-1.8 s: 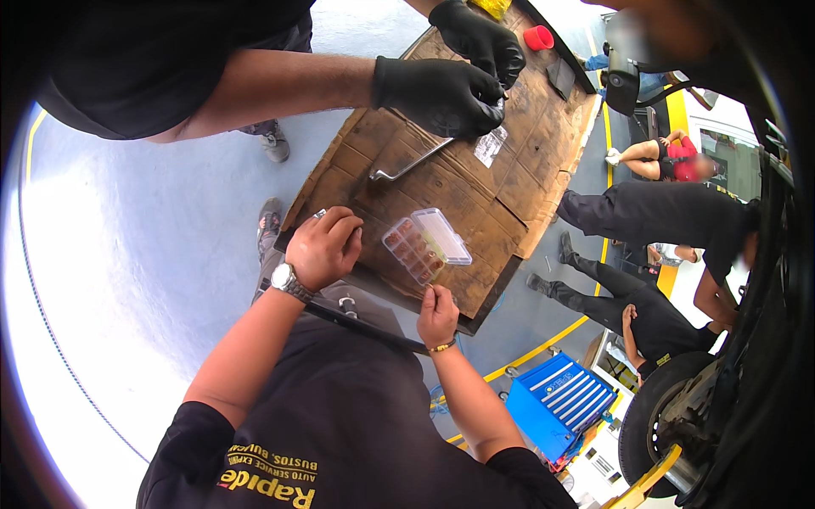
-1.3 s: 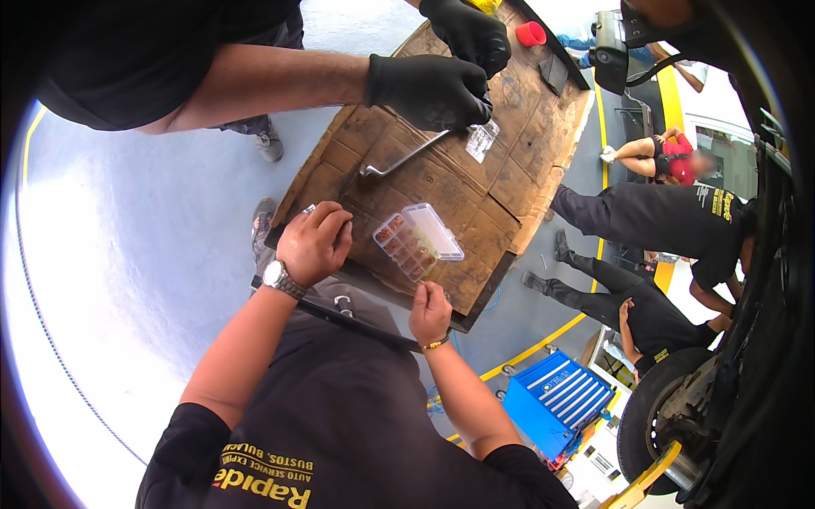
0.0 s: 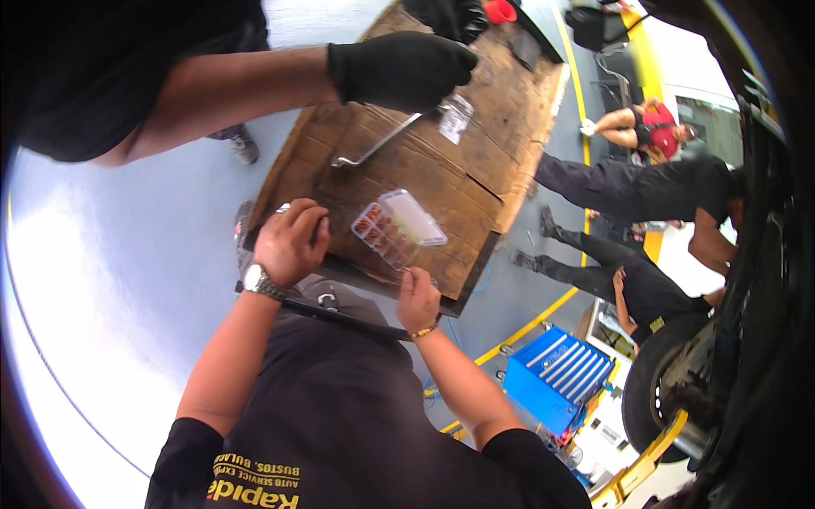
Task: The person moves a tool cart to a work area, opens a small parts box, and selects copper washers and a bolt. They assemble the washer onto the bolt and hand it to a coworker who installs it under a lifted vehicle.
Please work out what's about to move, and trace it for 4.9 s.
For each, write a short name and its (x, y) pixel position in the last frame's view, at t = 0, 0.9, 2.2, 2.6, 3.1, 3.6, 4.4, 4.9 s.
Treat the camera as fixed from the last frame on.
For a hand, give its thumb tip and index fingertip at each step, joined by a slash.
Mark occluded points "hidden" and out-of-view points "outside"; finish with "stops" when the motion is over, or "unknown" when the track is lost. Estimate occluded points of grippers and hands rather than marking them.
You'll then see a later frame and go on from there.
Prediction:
left hand: (321, 221)/(321, 213) (303, 213)/(305, 206) (313, 218)/(314, 212) (307, 214)/(310, 209) (318, 218)/(317, 212) (323, 218)/(320, 207) (385, 294)/(402, 294) (494, 392)/(525, 415)
right hand: (406, 272)/(408, 270) (394, 275)/(400, 273) (393, 272)/(399, 274) (387, 273)/(395, 275) (392, 273)/(399, 277) (392, 273)/(402, 278) (394, 269)/(403, 274) (398, 282)/(405, 285)

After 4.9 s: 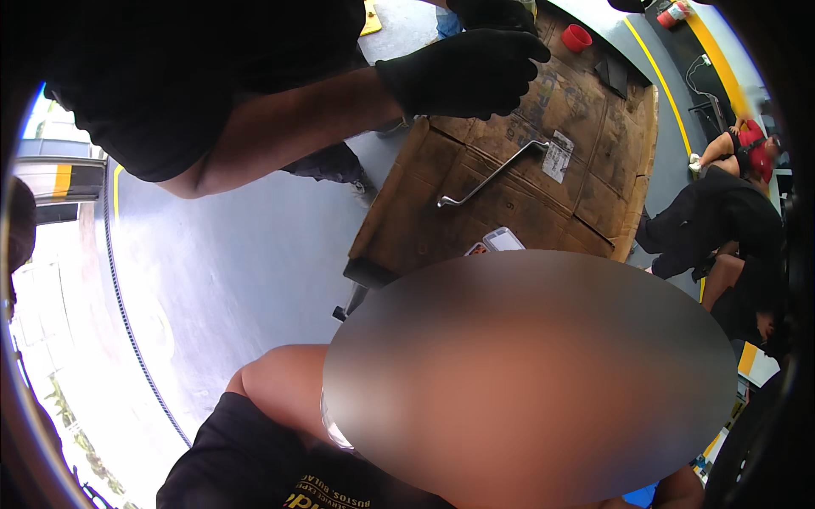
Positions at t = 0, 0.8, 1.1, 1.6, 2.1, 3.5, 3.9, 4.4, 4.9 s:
left hand: (554, 447)/(577, 478) (549, 246)/(563, 232) (563, 261)/(569, 247) (546, 248)/(535, 246) (551, 253)/(540, 251) (552, 260)/(569, 240) (554, 265)/(570, 243) (562, 264)/(570, 239) (552, 259)/(565, 237)
right hand: (501, 328)/(509, 332) (601, 237)/(598, 245) (584, 236)/(583, 252) (588, 233)/(582, 251) (592, 235)/(585, 251) (568, 253)/(567, 244) (568, 250)/(567, 247) (584, 241)/(580, 247) (582, 237)/(578, 244)

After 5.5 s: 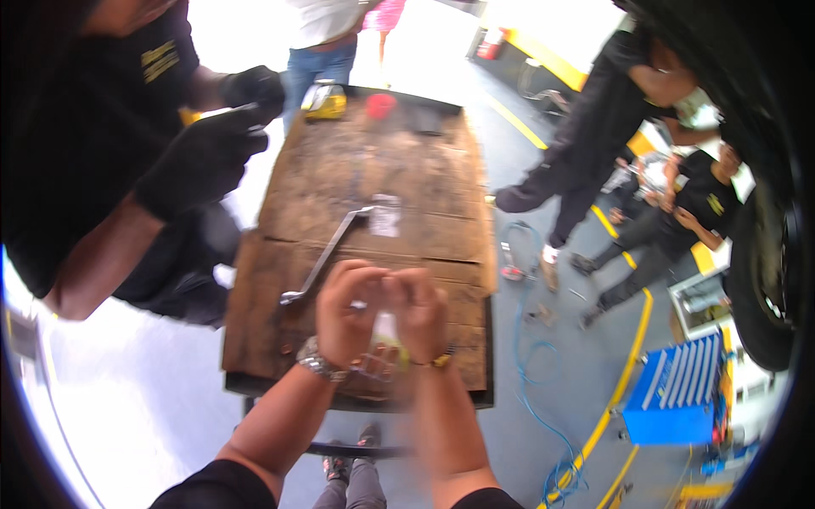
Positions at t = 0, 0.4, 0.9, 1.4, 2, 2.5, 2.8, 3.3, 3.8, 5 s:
steel banjo bolt: hidden hidden hidden hidden hidden hidden hidden hidden (305, 158) (371, 303)
copper washer: (407, 286) (405, 283) (402, 279) (410, 274) (409, 264) (389, 276) (392, 268) (398, 264) (400, 262) (392, 279)
left hand: (384, 287)/(387, 273) (393, 288)/(393, 275) (391, 284)/(385, 263) (376, 269)/(369, 254) (355, 250)/(352, 243) (335, 249)/(330, 237) (268, 129)/(264, 119) (292, 195)/(292, 182) (310, 165)/(299, 165) (365, 318)/(362, 296)
right hand: (391, 279)/(396, 279) (403, 286)/(405, 281) (405, 284)/(411, 278) (414, 274)/(419, 269) (415, 272)/(417, 268) (390, 280)/(396, 279) (390, 274)/(397, 272) (395, 268)/(403, 273) (398, 266)/(404, 272) (399, 275)/(403, 270)

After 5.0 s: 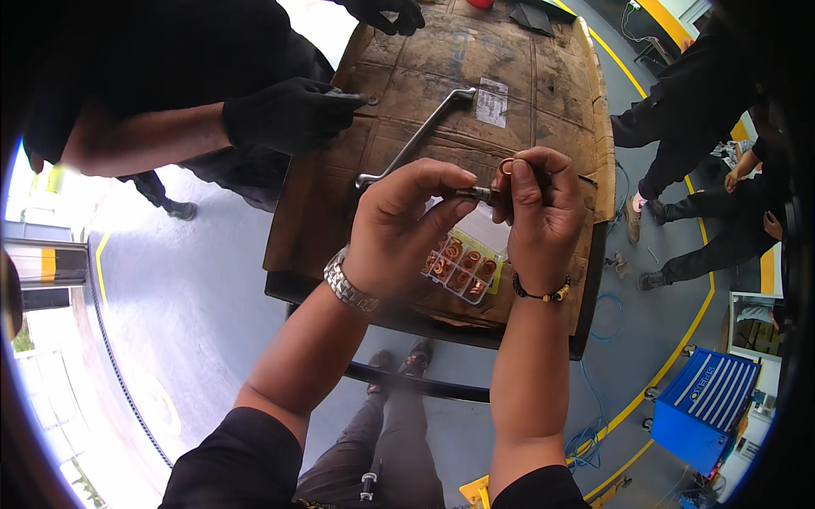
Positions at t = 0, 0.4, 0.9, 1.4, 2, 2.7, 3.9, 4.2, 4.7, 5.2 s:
steel banjo bolt: (478, 193) (479, 199) (486, 216) (492, 210) (490, 201) (495, 202) (486, 196) (489, 200) (483, 199) (481, 208)
copper washer: (508, 167) (504, 173) (524, 188) (523, 192) (508, 182) (507, 179) (472, 199) (478, 197) (472, 193) (469, 198)
left hand: (465, 213)/(468, 181) (467, 218)/(465, 175) (474, 240)/(462, 185) (478, 245)/(483, 183) (483, 248)/(487, 165) (484, 244)/(485, 163) (459, 220)/(456, 178) (457, 216)/(454, 189) (444, 202)/(450, 179) (437, 196)/(454, 182)
right hand: (520, 163)/(522, 158) (516, 175)/(520, 161) (527, 198)/(548, 177) (522, 206)/(549, 190) (502, 193)/(527, 176) (510, 192)/(528, 175) (478, 209)/(489, 175) (476, 215)/(490, 172) (463, 210)/(486, 172) (454, 208)/(484, 177)

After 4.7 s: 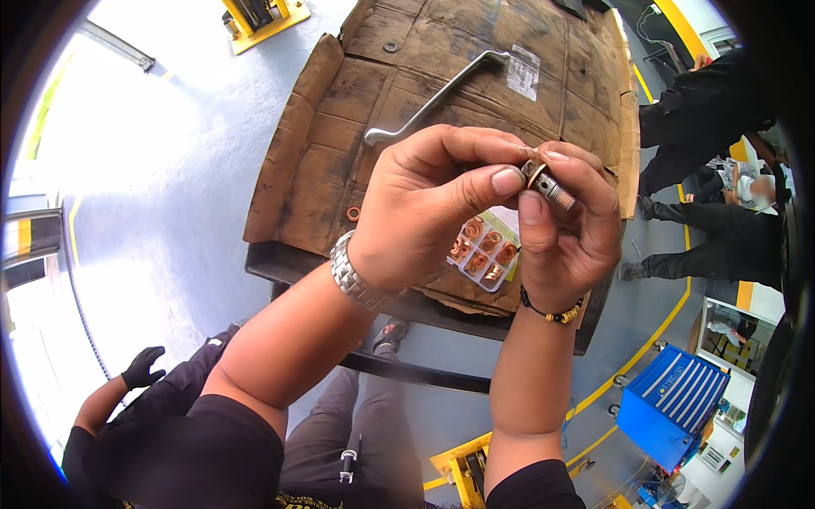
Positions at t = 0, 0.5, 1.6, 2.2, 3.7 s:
steel banjo bolt: (549, 187) (544, 197) (453, 87) (475, 102) (482, 112)
left hand: (504, 183)/(513, 154) (495, 173)/(514, 158) (414, 94)/(417, 84) (433, 103)/(440, 92) (445, 109)/(447, 102)
right hand: (515, 193)/(556, 155) (505, 189)/(557, 161) (477, 210)/(466, 196) (468, 206)/(453, 196) (469, 205)/(459, 195)

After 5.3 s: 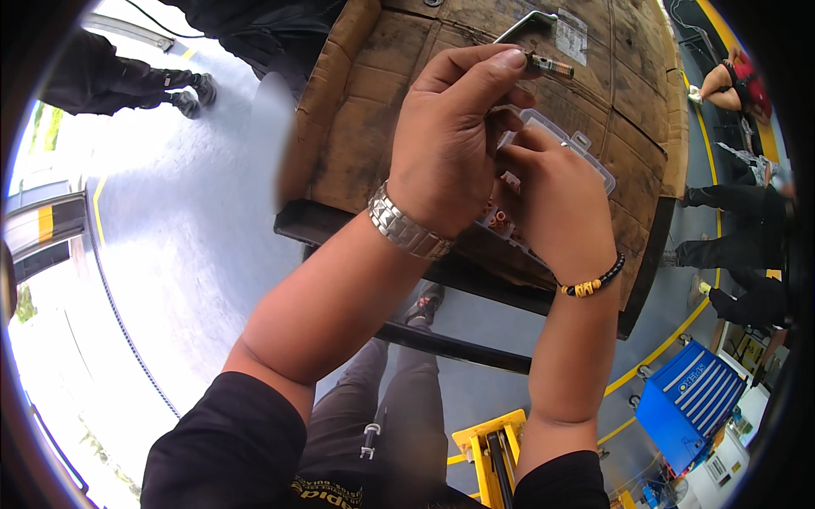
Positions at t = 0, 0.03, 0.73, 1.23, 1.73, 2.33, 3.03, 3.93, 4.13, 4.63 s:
steel banjo bolt: (546, 65) (548, 63) (557, 91) (567, 104) (581, 119) (596, 130) (584, 126) (586, 134) (587, 149) (616, 182)
copper washer: hidden hidden (597, 121) (581, 111) (573, 110) (586, 116) (577, 111) (593, 139) (597, 149) (621, 177)
left hand: (504, 61)/(508, 48) (506, 59)/(509, 47) (520, 68)/(518, 67) (537, 76)/(535, 84) (544, 84)/(548, 88) (549, 96)/(555, 97) (554, 111)/(550, 92) (555, 149)/(572, 103) (565, 166)/(589, 125) (581, 210)/(594, 170)
right hand: (511, 178)/(509, 176) (510, 177)/(508, 173) (591, 130)/(600, 113) (575, 121)/(593, 102) (565, 123)/(593, 103) (565, 130)/(606, 107) (562, 125)/(598, 104) (596, 158)/(604, 126) (610, 164)/(611, 127) (640, 185)/(622, 151)

